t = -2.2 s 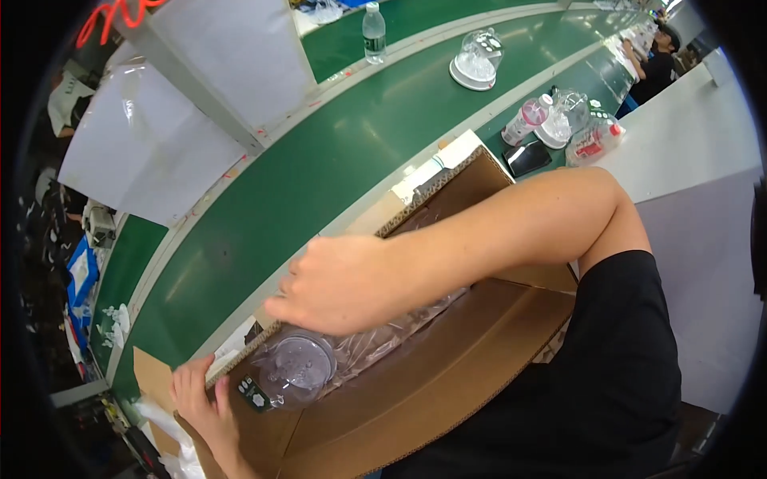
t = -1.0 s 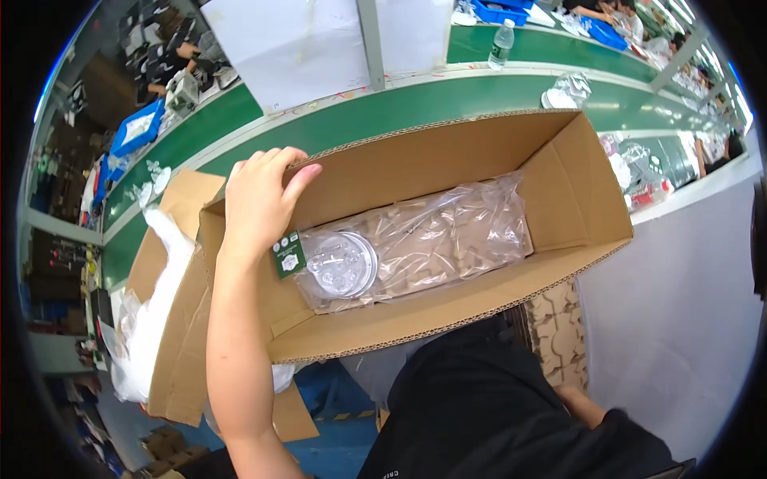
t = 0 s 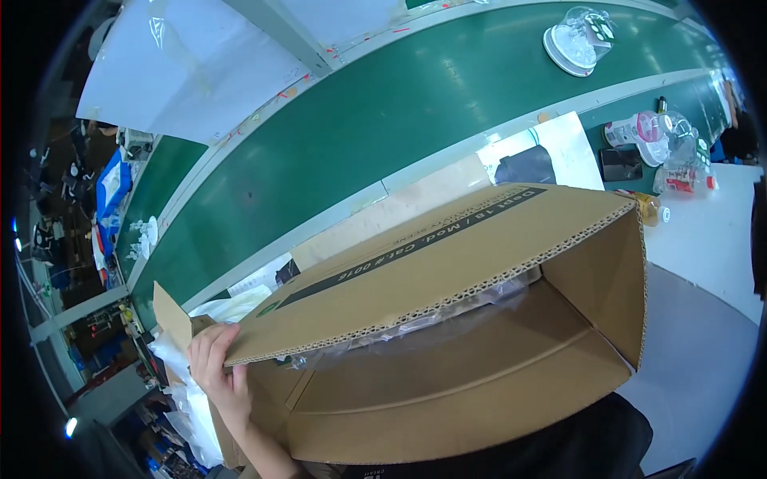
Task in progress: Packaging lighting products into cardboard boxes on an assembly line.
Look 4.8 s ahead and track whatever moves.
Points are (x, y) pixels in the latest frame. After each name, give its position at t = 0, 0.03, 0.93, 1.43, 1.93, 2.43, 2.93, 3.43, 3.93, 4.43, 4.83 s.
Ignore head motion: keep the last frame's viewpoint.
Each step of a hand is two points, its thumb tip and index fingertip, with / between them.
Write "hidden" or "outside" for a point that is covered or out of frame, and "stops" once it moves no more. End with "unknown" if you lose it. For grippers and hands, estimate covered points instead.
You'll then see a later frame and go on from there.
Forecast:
long open cardboard box: (443, 317) (442, 318) (415, 314) (446, 302) (472, 264) (457, 273) (440, 276) (412, 300) (401, 309) (402, 316) (393, 325)
left hand: (243, 357)/(233, 331) (243, 359)/(233, 332) (248, 331)/(226, 308) (331, 321)/(314, 281) (322, 292)/(304, 278) (328, 293)/(306, 282) (327, 303)/(309, 282) (325, 313)/(311, 296) (321, 296)/(310, 276) (320, 296)/(309, 276) (324, 297)/(304, 279)
right hand: (483, 376)/(486, 376) (479, 377)/(482, 376) (547, 386)/(539, 376) (429, 421)/(448, 386) (423, 380)/(436, 347) (425, 340)/(438, 310) (422, 344)/(431, 313) (425, 362)/(430, 333) (435, 322)/(447, 289) (443, 314)/(452, 282) (450, 312)/(452, 279)

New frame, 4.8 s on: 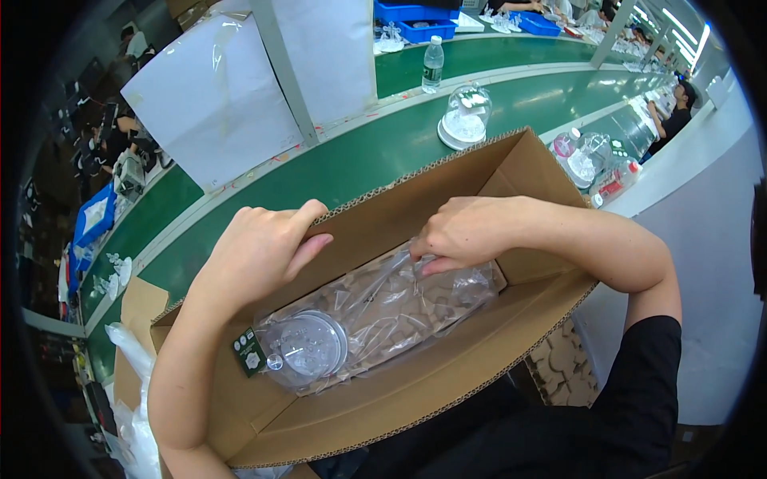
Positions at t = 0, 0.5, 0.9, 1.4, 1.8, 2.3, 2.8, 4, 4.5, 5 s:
long open cardboard box: (378, 305) (393, 291) (393, 287) (397, 293) (385, 300) (375, 295) (359, 309) stops
clear dome lamp with green tag: (465, 117) (465, 117) (465, 117) (446, 122) (446, 128) (358, 39) hidden (427, 362) (383, 408) (366, 344)
left hand: (324, 238)/(311, 219) (326, 247)/(312, 232) (335, 244)/(316, 232) (335, 249)/(315, 233) (343, 250)/(318, 239) (343, 239)/(320, 216) (303, 202)/(127, 96) (429, 303)/(516, 283) (316, 413)/(334, 383) (324, 412)/(306, 316)
right hand: (428, 276)/(425, 256) (450, 54)/(452, 64) (466, 95)/(461, 82) (465, 108)/(460, 86) (464, 108)/(461, 101) (425, 1)/outside unknown

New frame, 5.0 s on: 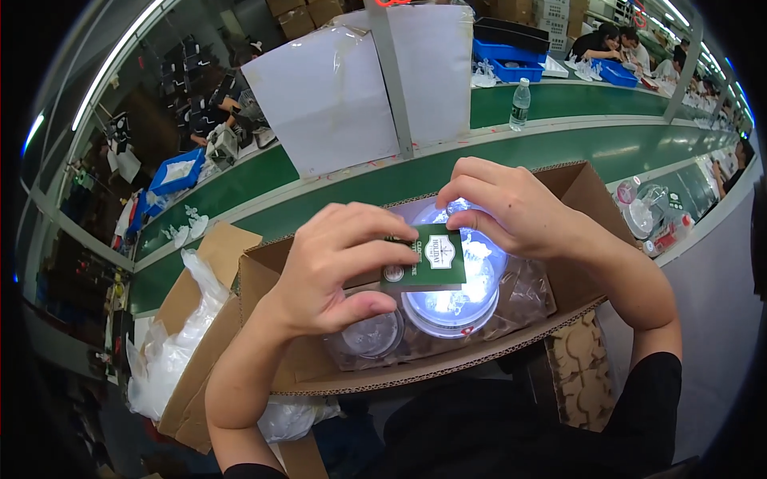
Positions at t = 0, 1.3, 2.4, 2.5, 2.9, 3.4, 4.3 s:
clear dome lamp with green tag: (453, 266) (512, 192) (446, 267) (452, 286) (412, 335) (440, 331) (457, 328)
left hand: (405, 315)/(408, 250) (303, 231)/(364, 143) (428, 329)/(423, 296) (431, 318)/(420, 293) (426, 281)/(404, 279) stops
right hand: (454, 225)/(447, 204) (555, 85)/(535, 69) (453, 253)/(442, 236) (453, 264)/(441, 246) (427, 288)/(405, 261) (419, 284)/(410, 260) (440, 297)/(434, 278)

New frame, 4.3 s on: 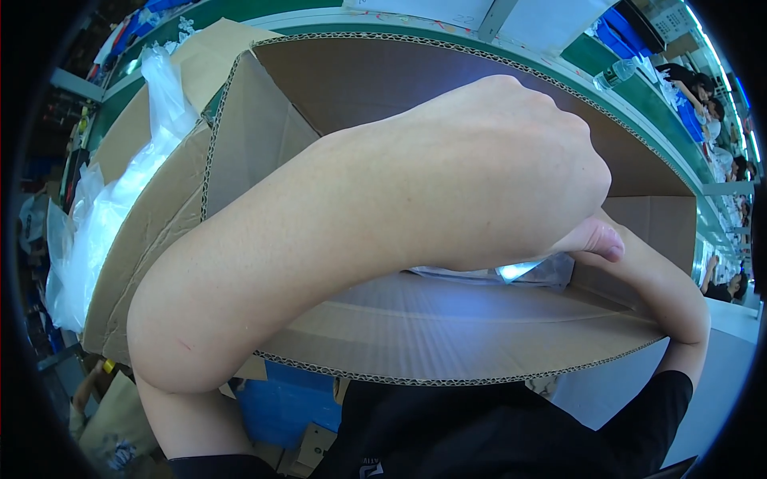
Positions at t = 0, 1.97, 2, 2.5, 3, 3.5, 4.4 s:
clear dome lamp with green tag: (509, 269) (486, 228) stops
left hand: (609, 246)/(533, 203) (470, 236)/(449, 185) (463, 233)/(444, 182) (344, 178)/(352, 160) (331, 177)/(339, 162) (325, 200)/(329, 193) (380, 215)/(390, 160)
right hand: (513, 225)/(504, 194) (565, 278)/(556, 229) (565, 276)/(557, 228) (557, 282)/(548, 241) (561, 285)/(549, 239) unknown

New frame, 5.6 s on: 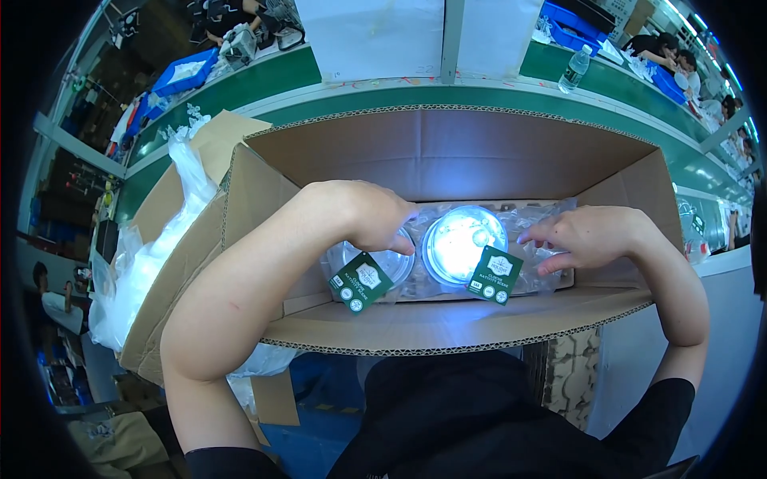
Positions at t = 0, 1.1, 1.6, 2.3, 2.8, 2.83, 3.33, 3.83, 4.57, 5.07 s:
long open cardboard box: (443, 234) (443, 234) (443, 234) (443, 234) (443, 234) (449, 235) (469, 247) (434, 240) (482, 240) (485, 252)
left hand: (411, 254)/(406, 217) (412, 259)/(405, 223) (414, 261)/(405, 225) (412, 260)/(405, 222) (406, 253)/(400, 219) (402, 254)/(397, 220) (386, 217)/(387, 184) (399, 206)/(389, 177) (400, 110)/(433, 91) unknown

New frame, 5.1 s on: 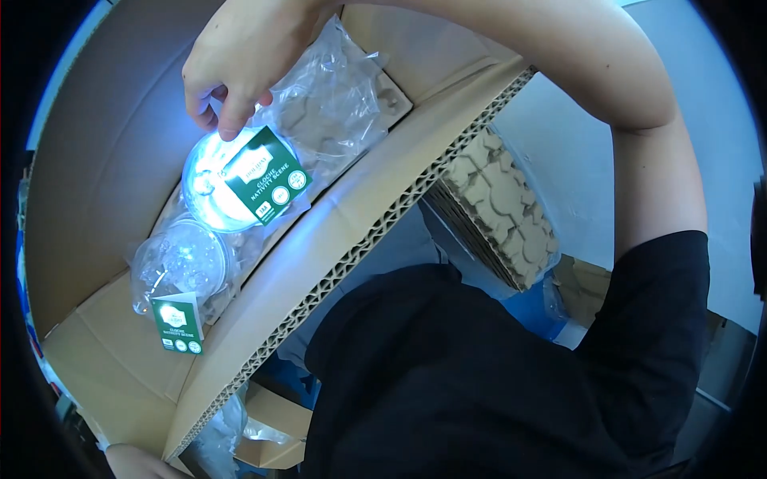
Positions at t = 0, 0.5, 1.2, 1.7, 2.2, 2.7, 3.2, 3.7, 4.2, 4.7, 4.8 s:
long open cardboard box: (226, 193) (235, 208) (243, 187) (233, 181) (225, 151) (211, 118) (178, 137) (205, 135) (261, 207) (278, 212) (277, 210)
clear plastic liner sheet: (324, 114) (324, 114) (324, 114) (324, 114) (324, 114) (324, 114) (324, 114) (324, 114) (324, 114) (388, 164) (387, 159)
right hand: (226, 141)/(228, 123) (231, 127)/(237, 118) (251, 118)/(239, 106) (240, 141)/(237, 117) (239, 148)/(218, 125) (242, 162)/(220, 146) (208, 117)/(191, 94) (441, 185)/(389, 144) (538, 306)/(470, 256) (398, 169)/(382, 166) (407, 170)/(386, 166)

